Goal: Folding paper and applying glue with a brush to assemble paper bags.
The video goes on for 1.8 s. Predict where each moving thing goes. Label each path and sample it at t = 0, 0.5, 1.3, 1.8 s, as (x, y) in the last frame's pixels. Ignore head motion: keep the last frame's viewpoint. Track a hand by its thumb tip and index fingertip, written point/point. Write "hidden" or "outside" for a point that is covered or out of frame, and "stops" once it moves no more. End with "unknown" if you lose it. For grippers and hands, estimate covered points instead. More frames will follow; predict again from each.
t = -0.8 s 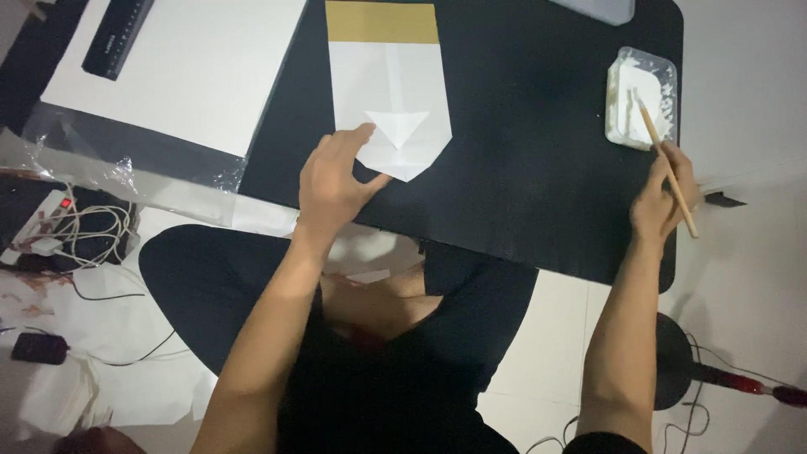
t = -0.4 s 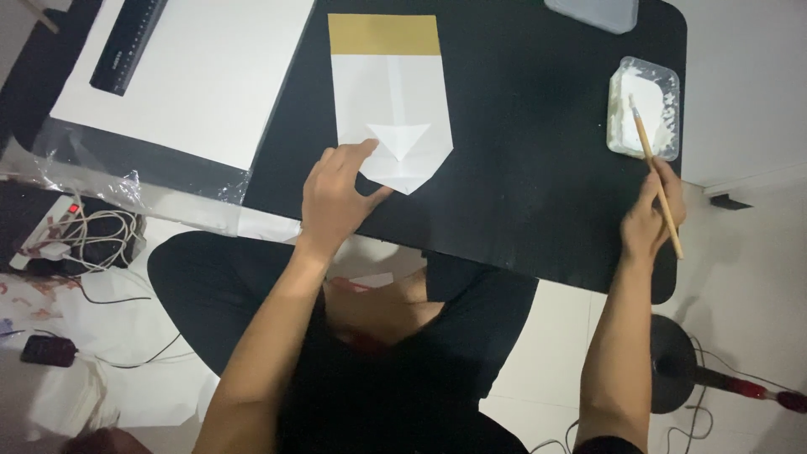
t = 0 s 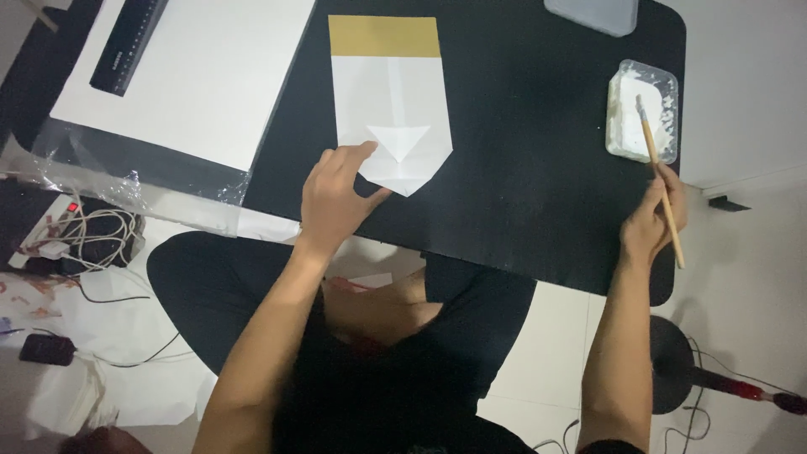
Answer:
wooden-handled glue brush: (661, 182) (669, 186) (591, 199) (539, 216)
left hand: (381, 188)/(374, 147) (383, 185)/(372, 149) (395, 194)/(395, 168) (392, 190)/(395, 167)
right hand: (657, 178)/(657, 165) (661, 179)/(666, 172) (581, 191)/(583, 185) (520, 209)/(521, 202)

